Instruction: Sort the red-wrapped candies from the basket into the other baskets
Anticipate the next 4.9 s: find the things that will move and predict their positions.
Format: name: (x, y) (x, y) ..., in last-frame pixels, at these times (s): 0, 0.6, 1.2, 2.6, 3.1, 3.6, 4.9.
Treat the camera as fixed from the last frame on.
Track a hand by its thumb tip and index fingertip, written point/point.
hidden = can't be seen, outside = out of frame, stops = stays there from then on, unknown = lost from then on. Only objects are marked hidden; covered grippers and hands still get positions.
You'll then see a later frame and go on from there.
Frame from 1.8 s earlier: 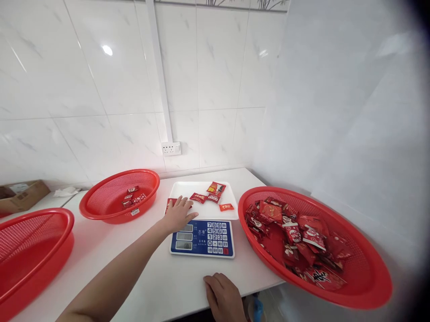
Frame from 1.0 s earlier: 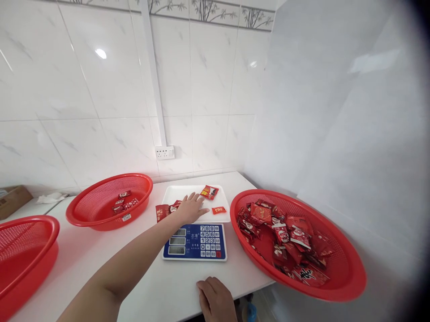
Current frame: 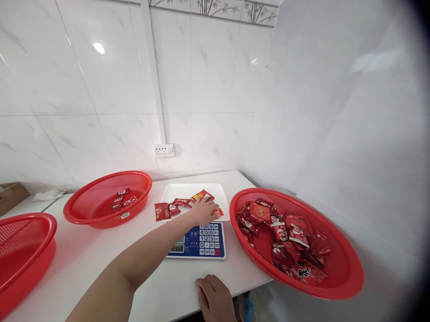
red plastic basket: (21, 258) (21, 258) (21, 258) (21, 258) (24, 269) (26, 278) hidden
square red candy packet: (162, 211) (157, 209) hidden (170, 207) stops
red and yellow candy packet: (203, 197) (194, 202) (204, 198) stops
small orange-red candy: (218, 212) (193, 212) stops
left hand: (220, 214)/(220, 208) (186, 212)/(188, 201) (195, 211)/(191, 196) (89, 217)/(83, 213) unknown

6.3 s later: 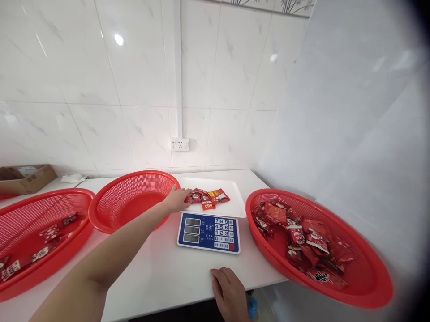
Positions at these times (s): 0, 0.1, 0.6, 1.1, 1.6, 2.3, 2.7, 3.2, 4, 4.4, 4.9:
square red candy packet: (187, 198) (187, 197) (174, 196) (161, 195) (161, 195) (161, 195) (161, 195) (161, 195) (161, 195) (161, 195) hidden
small orange-red candy: (208, 206) (208, 206) (208, 206) (208, 206) (208, 206) (208, 206) (208, 206) (211, 205) (171, 195) (155, 191) (155, 191)
small red candy with white lettering: (200, 191) (200, 191) (200, 191) (200, 191) (200, 192) (194, 188) (195, 184) (171, 200) (171, 200) (171, 200) hidden
small dark red patterned candy: (196, 197) (196, 197) (196, 197) (194, 190) (156, 204) hidden hidden hidden hidden hidden hidden
small red and white candy: (206, 199) (206, 199) (206, 199) (206, 199) (206, 199) (206, 199) (206, 199) (206, 198) (170, 209) (150, 215) hidden
left hand: (190, 202)/(193, 193) (190, 198)/(193, 194) (179, 184)/(181, 179) (191, 192)/(195, 187) (195, 195)/(198, 190) (185, 187)/(186, 183) (190, 188)/(192, 181) (208, 206)/(206, 190) (192, 193)/(190, 185) (223, 201)/(222, 193) (165, 219)/(165, 207)

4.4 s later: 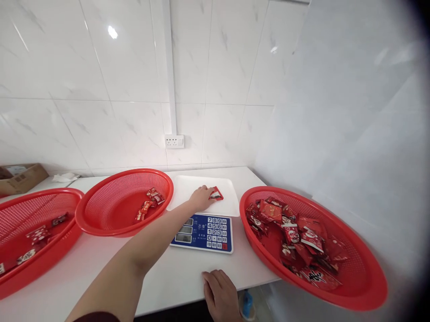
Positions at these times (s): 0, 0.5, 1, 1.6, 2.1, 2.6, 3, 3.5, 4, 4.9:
red plastic basket: (125, 202) (125, 202) (131, 183) (151, 180) stops
small red candy: hidden hidden hidden hidden hidden hidden hidden (302, 218) (249, 195) (192, 189)
dark red candy with white emblem: hidden hidden hidden hidden hidden hidden hidden hidden (241, 196) (204, 193)
left hand: (216, 200)/(215, 192) (155, 219)/(155, 207) (143, 201)/(147, 193) (217, 304)/(221, 298) unknown
right hand: (208, 281)/(202, 277) (207, 281)/(201, 277) (207, 278)/(201, 275) (297, 237)/(293, 225) (287, 227)/(286, 218) (279, 258)/(284, 227) (287, 228)/(287, 212) (290, 215)/(292, 215) (246, 192)/(249, 191) (277, 228)/(283, 213)

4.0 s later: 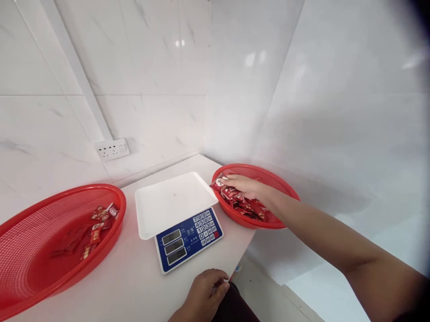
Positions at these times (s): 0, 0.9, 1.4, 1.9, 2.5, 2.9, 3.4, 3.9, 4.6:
small red candy: (219, 182) (162, 201) stops
dark red candy with white emblem: (216, 185) (181, 199) stops
small orange candy: hidden hidden hidden hidden (244, 188) (179, 206) (172, 210) stops
red candy with white dots: hidden hidden hidden hidden (242, 180) (193, 194) (185, 199) stops
right hand: (220, 180)/(220, 178) (246, 198)/(243, 184) (257, 212)/(249, 193) (252, 201)/(250, 199) (242, 182)/(240, 179) (192, 195)/(188, 183) (195, 192)/(191, 177) (256, 222)/(242, 204) (251, 192)/(246, 180)

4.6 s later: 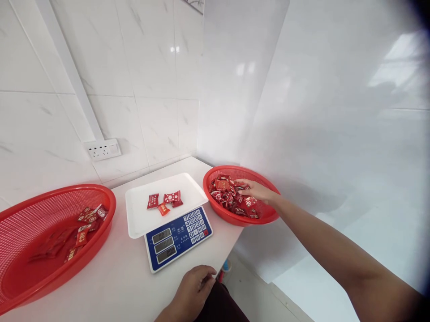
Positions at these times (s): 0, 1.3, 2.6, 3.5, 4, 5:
red candy with white dots: (176, 198) (176, 198) (176, 198) (176, 198) (176, 198) (168, 185)
left hand: (213, 277)/(219, 275) (213, 276)/(219, 276) (195, 295)/(199, 284) (184, 297)/(181, 285) (184, 296)/(181, 284) (187, 193)/(183, 186)

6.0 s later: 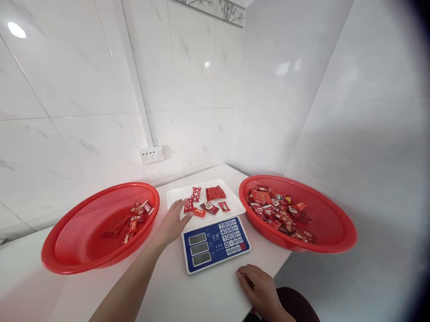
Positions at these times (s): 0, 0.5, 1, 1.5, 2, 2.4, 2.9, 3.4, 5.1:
left hand: (191, 212)/(189, 200) (214, 205)/(207, 191) (224, 212)/(223, 197) (219, 197)/(213, 187) (213, 199)/(208, 185) (205, 245)/(201, 222) (197, 235)/(193, 221) (151, 243)/(144, 229) unknown

